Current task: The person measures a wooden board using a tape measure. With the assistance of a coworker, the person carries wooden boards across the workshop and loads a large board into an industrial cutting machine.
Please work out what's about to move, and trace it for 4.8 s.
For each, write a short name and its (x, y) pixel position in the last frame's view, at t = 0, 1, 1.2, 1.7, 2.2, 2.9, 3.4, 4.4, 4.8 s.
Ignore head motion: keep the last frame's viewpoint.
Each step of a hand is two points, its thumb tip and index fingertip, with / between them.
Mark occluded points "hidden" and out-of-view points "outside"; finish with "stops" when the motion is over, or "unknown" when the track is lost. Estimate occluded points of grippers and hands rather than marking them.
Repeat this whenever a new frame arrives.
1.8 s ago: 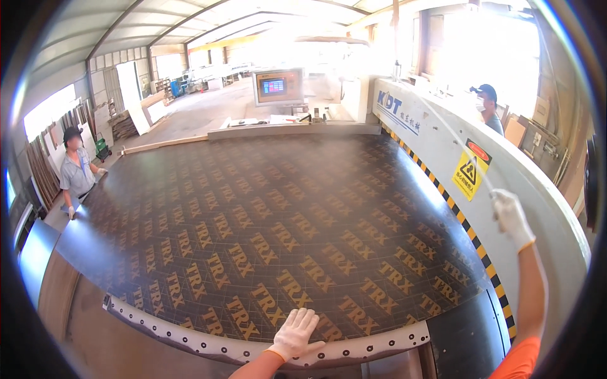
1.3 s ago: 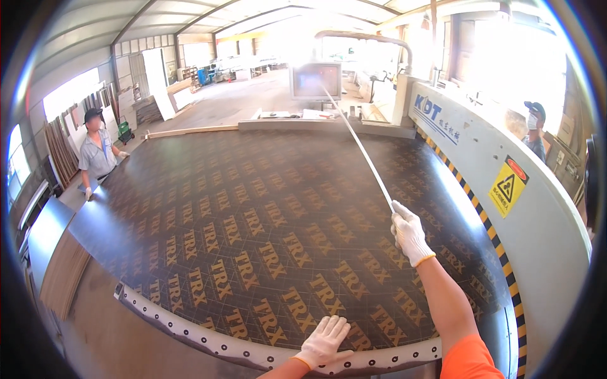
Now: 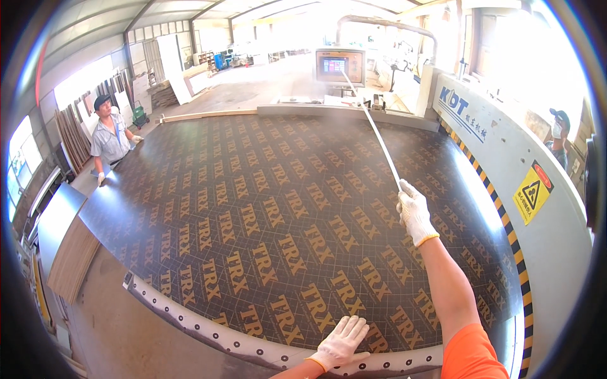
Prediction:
long thin white stick: (376, 131) (378, 130) (387, 132) (390, 132) (414, 139) (558, 160) (570, 180) hidden hidden
right hand: (400, 194)/(400, 183) (405, 197)/(403, 186) (411, 200)/(411, 190) (413, 198)/(412, 187) (440, 209)/(439, 197) unknown

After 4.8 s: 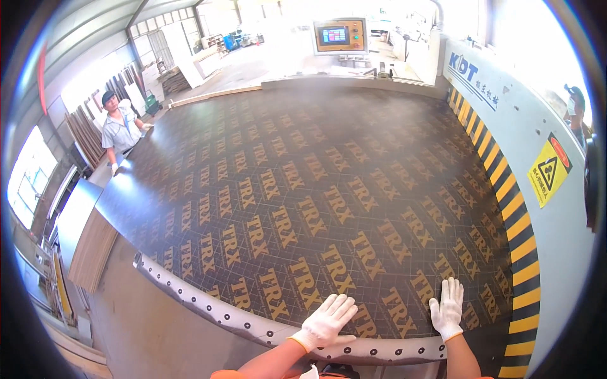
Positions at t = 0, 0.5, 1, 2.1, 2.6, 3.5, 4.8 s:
large dark TRX-printed plywood board: (308, 163) (308, 163) (308, 163) (308, 163) (308, 163) (308, 163) (333, 177)
left hand: (354, 334)/(354, 306) (353, 334)/(354, 308) (352, 333)/(352, 306) (350, 334)/(352, 308) (349, 334)/(352, 307) (343, 304)/(340, 279) (343, 308)/(341, 283)
right hand: (433, 302)/(447, 283) (430, 301)/(445, 282) (428, 299)/(443, 282) (428, 299)/(444, 284) (428, 299)/(444, 283) (434, 289)/(451, 272) (435, 299)/(452, 281)

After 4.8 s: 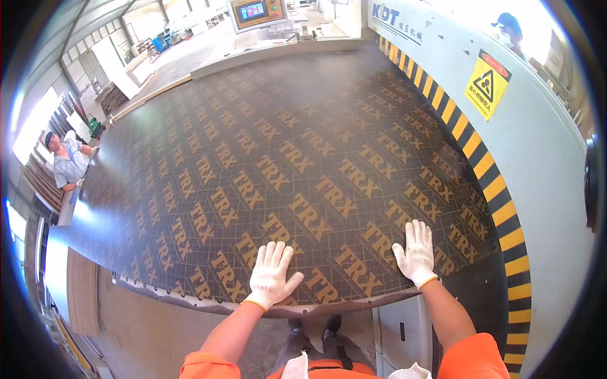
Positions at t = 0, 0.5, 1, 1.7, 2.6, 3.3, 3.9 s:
large dark TRX-printed plywood board: (266, 147) (228, 143) (201, 155) (236, 178) (172, 174) (292, 154) (262, 174)
left hand: (299, 274)/(288, 250) (304, 283)/(297, 257) (222, 318)/(215, 303) (168, 262)/(180, 265) (186, 285)/(193, 285) (181, 275)/(190, 286) (164, 259)/(172, 267)
right hand: (397, 246)/(412, 224) (408, 267)/(421, 244) (362, 279)/(348, 279) (340, 282)/(345, 275) (334, 304)/(334, 294) (263, 316)/(270, 312) (244, 314)/(252, 311)

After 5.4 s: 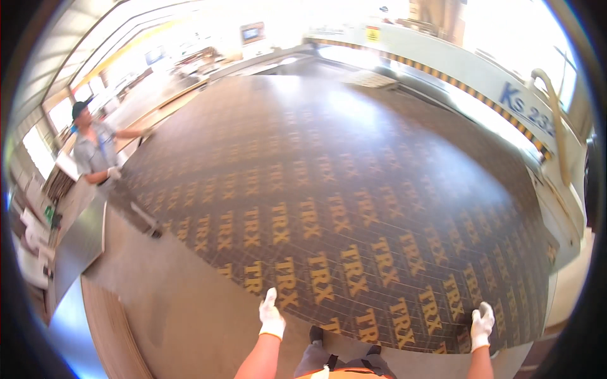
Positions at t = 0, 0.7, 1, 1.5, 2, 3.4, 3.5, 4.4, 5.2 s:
large dark TRX-printed plywood board: (327, 156) (447, 195) (460, 210) (486, 238) (469, 313) (407, 213) (403, 202) (340, 160) (242, 156)
left hand: (274, 290)/(273, 286) (416, 339)/(397, 341) (429, 340)/(411, 343) outside outside (380, 349)/(385, 345) (385, 351)/(385, 348) (297, 316)/(300, 309) (225, 330)/(244, 313)

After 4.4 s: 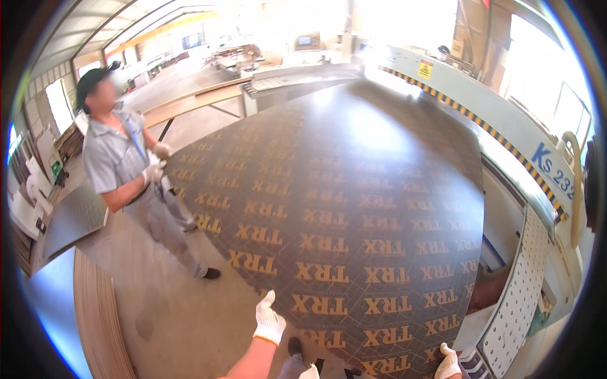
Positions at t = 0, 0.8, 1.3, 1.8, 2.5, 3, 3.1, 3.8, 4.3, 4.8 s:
large dark TRX-printed plywood board: (346, 166) (266, 142) (288, 134) (288, 134) (356, 93) (364, 88) (366, 88) (363, 83) (356, 86) (356, 86)
left hand: (272, 291)/(277, 287) (203, 284)/(225, 275) (246, 248)/(251, 247) (358, 173)/(350, 166) (388, 143)/(377, 132) (383, 149)/(371, 135) (386, 145)/(377, 132) (399, 138)/(389, 129) unknown
right hand: (442, 344)/(433, 345) (269, 274)/(264, 279) (349, 246)/(346, 246) (422, 212)/(421, 214) (426, 132)/(427, 128) (415, 122)/(415, 117) stops

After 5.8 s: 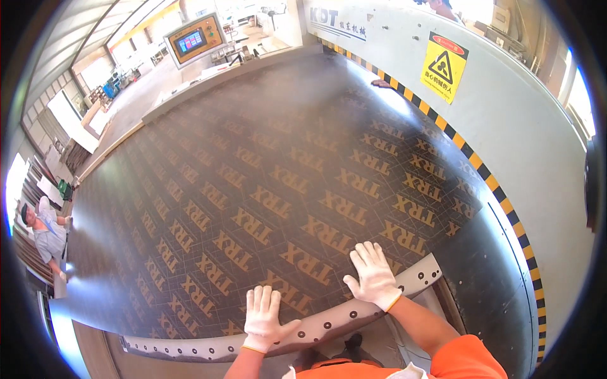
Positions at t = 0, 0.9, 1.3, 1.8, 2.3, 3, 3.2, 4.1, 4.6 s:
large dark TRX-printed plywood board: (232, 166) (176, 179) stops
long thin white stick: hidden (491, 48) (403, 39) (269, 76) (261, 76) (461, 32) (483, 42) (496, 52) hidden
right hand: (348, 278)/(356, 253) (547, 108)/(550, 105) (461, 87)/(452, 81) (322, 121)/(319, 114) (307, 117)/(305, 110) (518, 72)/(513, 67) (546, 94)/(543, 90) (558, 100)/(558, 86) (344, 284)/(345, 260)

